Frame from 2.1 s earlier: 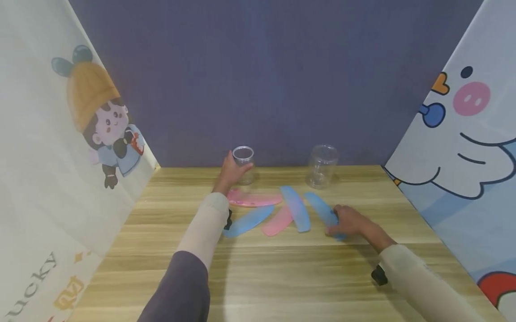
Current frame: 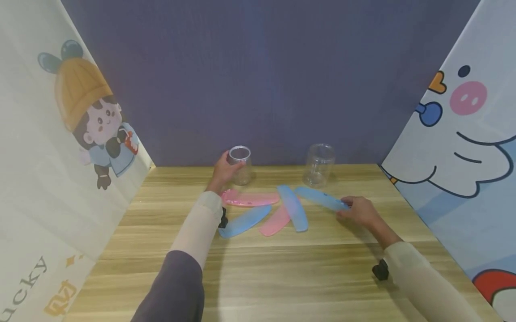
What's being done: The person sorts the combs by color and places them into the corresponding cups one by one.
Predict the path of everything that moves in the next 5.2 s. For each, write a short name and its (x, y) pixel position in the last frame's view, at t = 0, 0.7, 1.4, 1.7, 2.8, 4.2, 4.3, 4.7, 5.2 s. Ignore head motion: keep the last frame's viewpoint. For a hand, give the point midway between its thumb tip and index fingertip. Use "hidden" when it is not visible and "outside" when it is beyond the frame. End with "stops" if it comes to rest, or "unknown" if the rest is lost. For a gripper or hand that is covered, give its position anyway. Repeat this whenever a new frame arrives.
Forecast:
blue comb: (322, 199) (322, 198) (321, 191) (317, 188) (290, 158) (260, 146) (258, 146) (246, 155) (246, 155)
right hand: (342, 207) (343, 206) (343, 196) (339, 191) (313, 161) (279, 134) (276, 134) (276, 133) (284, 145)

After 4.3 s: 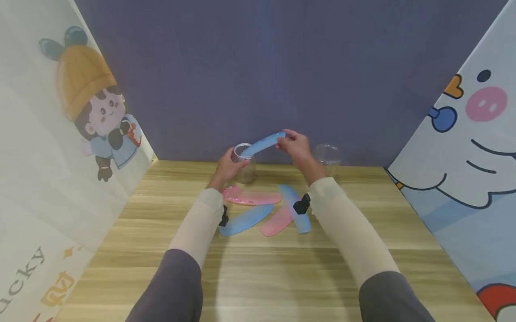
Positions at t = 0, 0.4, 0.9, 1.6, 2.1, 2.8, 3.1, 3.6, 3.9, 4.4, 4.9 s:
blue comb: (263, 144) (250, 153) stops
blue comb: (293, 206) (293, 206) (293, 206) (293, 206) (293, 206) (297, 209) (297, 208) (296, 206) (298, 203) (301, 199) (306, 193)
right hand: (282, 133) (282, 131) (289, 144) (296, 178) (302, 195) (305, 216) (304, 222) (307, 228) (312, 223) (315, 212) (321, 201)

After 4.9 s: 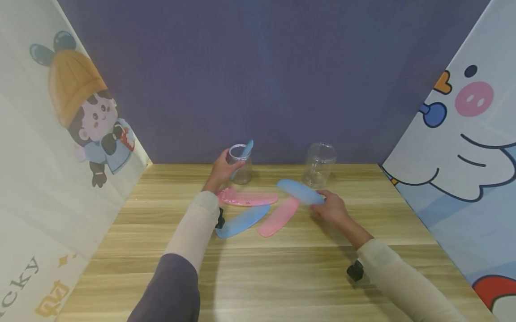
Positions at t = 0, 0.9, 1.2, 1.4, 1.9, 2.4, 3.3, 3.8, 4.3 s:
blue comb: (302, 191) (304, 186) (302, 184) (300, 183) (300, 172) (297, 157) (283, 131) (267, 137) (291, 183)
right hand: (317, 199) (321, 189) (321, 187) (321, 185) (319, 174) (317, 157) (306, 126) (288, 125) (279, 128)

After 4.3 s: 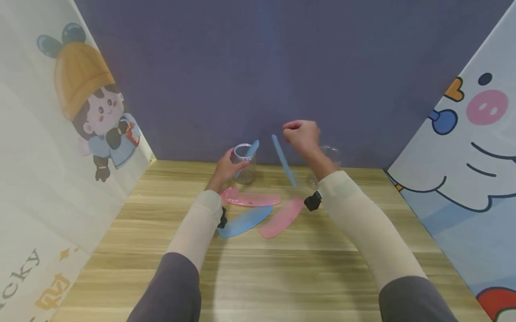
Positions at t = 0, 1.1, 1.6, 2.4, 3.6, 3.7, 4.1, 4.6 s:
blue comb: (284, 161) (284, 161) (284, 161) (295, 183) stops
right hand: (286, 129) (299, 167) (310, 186) (311, 194) stops

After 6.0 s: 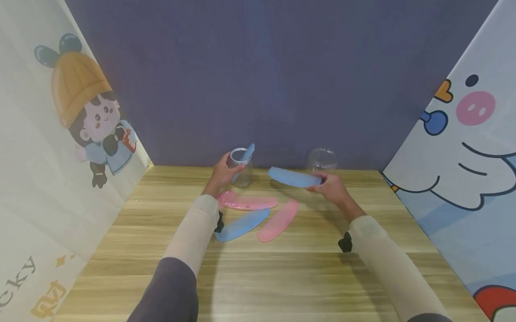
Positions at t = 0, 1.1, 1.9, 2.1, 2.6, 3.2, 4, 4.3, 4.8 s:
blue comb: (295, 179) (283, 153) (266, 141) (262, 140) (249, 152) stops
right hand: (312, 182) (304, 154) (281, 134) (277, 130) (273, 125) (277, 152) (269, 195) (266, 207) (264, 217)

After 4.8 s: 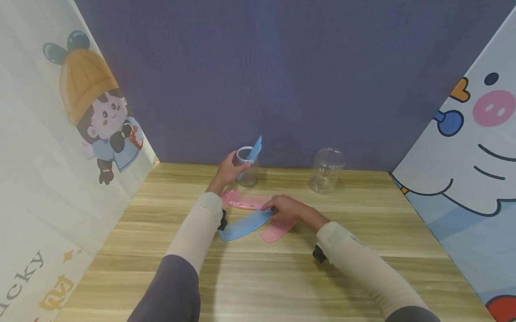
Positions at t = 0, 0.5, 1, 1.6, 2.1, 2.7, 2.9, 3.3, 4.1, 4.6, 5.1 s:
blue comb: (248, 224) (246, 225) (245, 230) (247, 229) (248, 227) (251, 222) (252, 221) (251, 221) (250, 222) (252, 219) (254, 214)
right hand: (269, 217) (270, 220) (269, 223) (268, 218) (270, 218) (272, 213) (273, 213) (274, 212) (277, 208) (275, 204) (278, 201)

